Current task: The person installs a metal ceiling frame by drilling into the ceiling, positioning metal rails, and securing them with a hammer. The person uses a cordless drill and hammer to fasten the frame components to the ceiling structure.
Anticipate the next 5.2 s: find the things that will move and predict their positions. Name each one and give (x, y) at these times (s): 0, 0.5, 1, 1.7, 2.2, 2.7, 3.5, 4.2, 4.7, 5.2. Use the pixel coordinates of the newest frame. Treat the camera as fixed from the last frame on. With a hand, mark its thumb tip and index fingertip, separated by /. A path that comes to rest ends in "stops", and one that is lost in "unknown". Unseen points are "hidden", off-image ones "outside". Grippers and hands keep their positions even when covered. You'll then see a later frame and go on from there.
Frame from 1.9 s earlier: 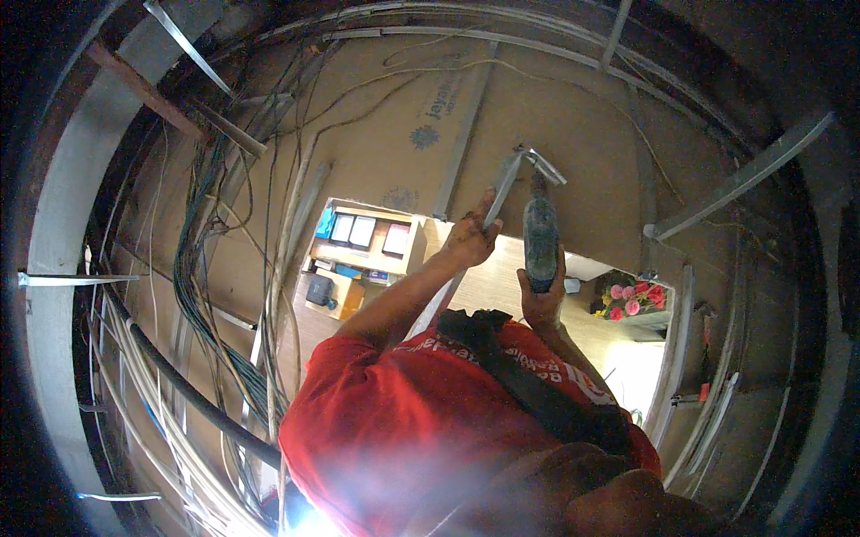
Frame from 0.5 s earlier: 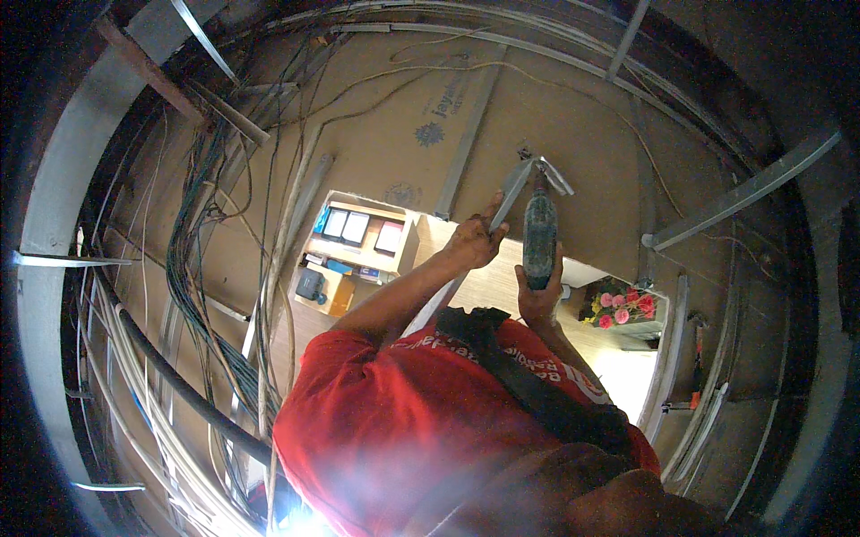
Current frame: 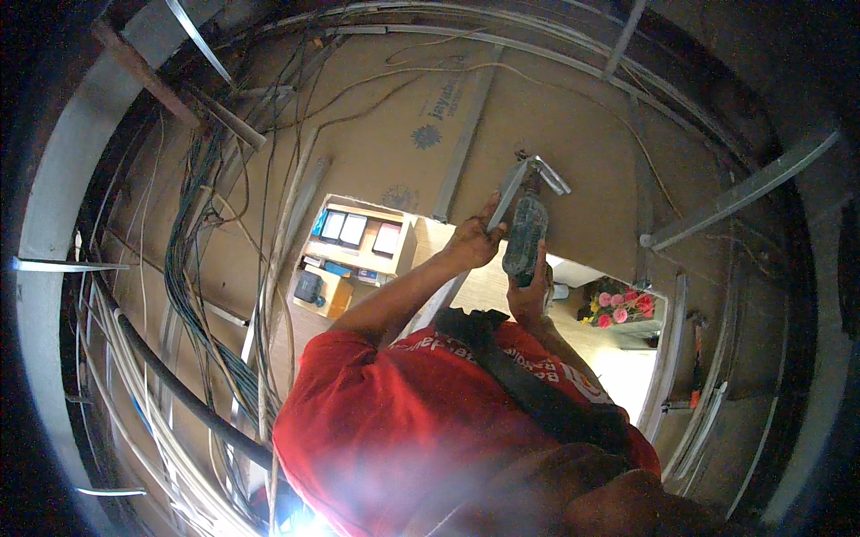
dark teal power drill: (527, 234) (522, 233) (563, 213) (586, 187) (588, 183) (623, 173) stops
silver metal rail with bent end: (477, 244) (475, 242) (456, 233) (452, 234) (454, 234) (472, 235) (490, 241) (482, 246) stops
left hand: (501, 225)/(493, 194) (498, 224)/(489, 193) (477, 211)/(463, 180) (478, 210)/(463, 185) (480, 212)/(465, 191) (473, 215)/(487, 230) (482, 231)/(500, 241) (453, 251)/(488, 257) (445, 269)/(483, 267) (448, 269)/(485, 262)
right hand: (511, 273)/(543, 240) (510, 272)/(543, 240) (551, 241)/(585, 212) (575, 223)/(590, 185) (557, 207)/(590, 178) (564, 169)/(559, 167) (569, 164)/(556, 159) (554, 177)/(541, 170) (554, 190)/(543, 190) (564, 183)/(547, 183)

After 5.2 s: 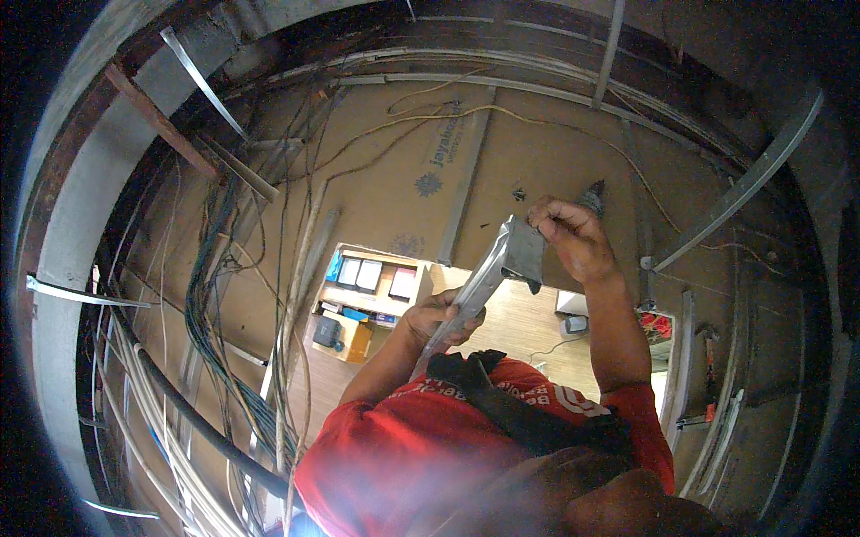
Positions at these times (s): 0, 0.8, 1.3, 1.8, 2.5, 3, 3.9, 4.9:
silver metal rail with bent end: (474, 290) (482, 273) (481, 265) (485, 263) (485, 258) (489, 265) (494, 272) (505, 273)
left hand: (449, 308)/(484, 300) (463, 293)/(488, 281) (489, 275)/(491, 252) (493, 275)/(491, 250) (485, 281)/(484, 272) (482, 286)/(482, 271) (490, 287)/(488, 288) (502, 289)/(500, 287)
right hand: (546, 220)/(531, 222) (561, 200)/(548, 199) (548, 197)/(538, 194) (546, 194)/(538, 189) (541, 199)/(531, 199) (542, 207)/(533, 205) (554, 218)/(545, 216) (563, 219)/(556, 216)

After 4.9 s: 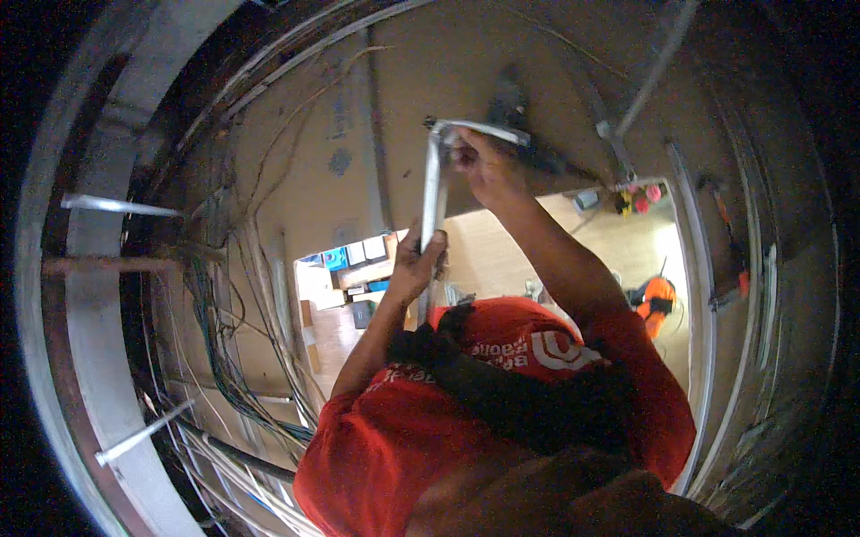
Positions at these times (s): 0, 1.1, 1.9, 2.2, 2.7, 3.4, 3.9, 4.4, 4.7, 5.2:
silver metal rail with bent end: (431, 217) (427, 233) (417, 219) (423, 232) (445, 225) (444, 238) (462, 252) (435, 244) (434, 238) (436, 236)
claw hammer with orange-black handle: (732, 235) (732, 235) (732, 235) (732, 235) (742, 200) (534, 186) (550, 166) (647, 130) (573, 141) (582, 143)
left hand: (440, 234)/(440, 231) (443, 267)/(410, 227) (429, 251)/(420, 233) (435, 256)/(419, 234) (459, 254)/(427, 216) (460, 266)/(424, 225) (469, 279)/(439, 236) (452, 268)/(415, 232) (450, 264)/(412, 228) (452, 260)/(419, 223)
right hand: (461, 130)/(455, 131) (468, 171)/(453, 164) (465, 197)/(460, 191) (696, 190)/(696, 180) (732, 208)/(739, 201) (576, 194)/(565, 169) (579, 182)/(568, 160) (626, 149)/(605, 133) (582, 147)/(573, 138) (576, 148)/(572, 119)

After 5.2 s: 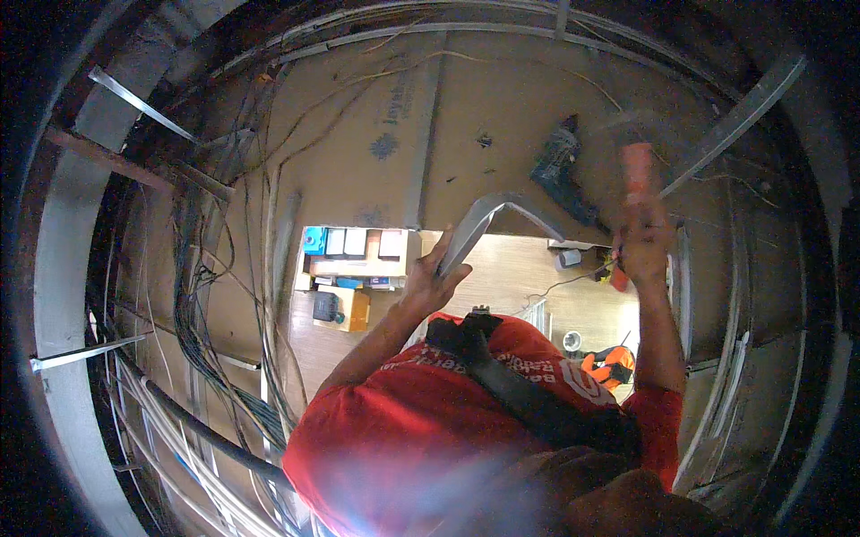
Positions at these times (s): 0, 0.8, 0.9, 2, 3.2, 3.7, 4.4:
silver metal rail with bent end: (460, 244) (475, 220) (475, 219) (471, 217) (482, 216) (463, 211) (460, 185)
claw hammer with orange-black handle: (637, 201) (611, 253) (611, 251) (631, 208) (624, 213) (632, 211) (536, 212)
left hand: (469, 271)/(446, 228) (479, 215)/(483, 225) (480, 215)/(484, 226) (477, 214)/(481, 218) (490, 213)/(489, 222) (470, 209)/(458, 202) (471, 183)/(463, 173)
right hand: (621, 204)/(621, 180) (612, 239)/(605, 238) (610, 240)/(603, 239) (604, 188)/(608, 177) (542, 155)/(530, 151) (612, 199)/(618, 186) (532, 202)/(529, 186)

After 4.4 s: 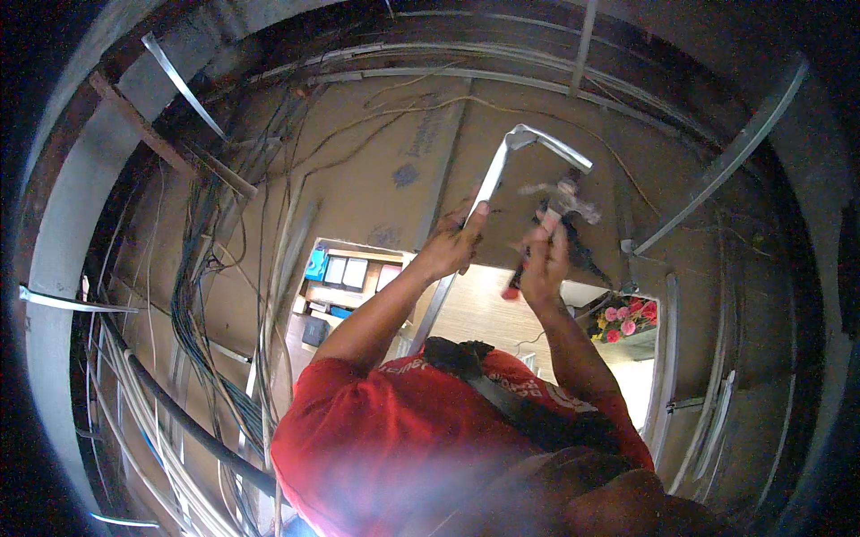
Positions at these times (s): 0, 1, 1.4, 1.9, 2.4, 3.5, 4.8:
silver metal rail with bent end: (476, 209) (497, 211) (500, 217) (510, 222) (507, 216) (440, 186) (481, 209)
claw hammer with orange-black handle: (543, 235) (540, 200) (560, 209) (563, 216) (580, 206) (556, 227) (544, 204)
left hand: (486, 207)/(478, 201) (511, 237)/(506, 199) (507, 234)/(505, 184) (515, 256)/(518, 218) (512, 252)/(520, 213) (460, 200)/(456, 184) (489, 250)/(498, 233)
right hand: (540, 231)/(538, 218) (540, 213)/(514, 205) (574, 221)/(532, 238) (532, 220)/(533, 230) (551, 212)/(558, 223) (547, 247)/(539, 257) (527, 216)/(516, 220)

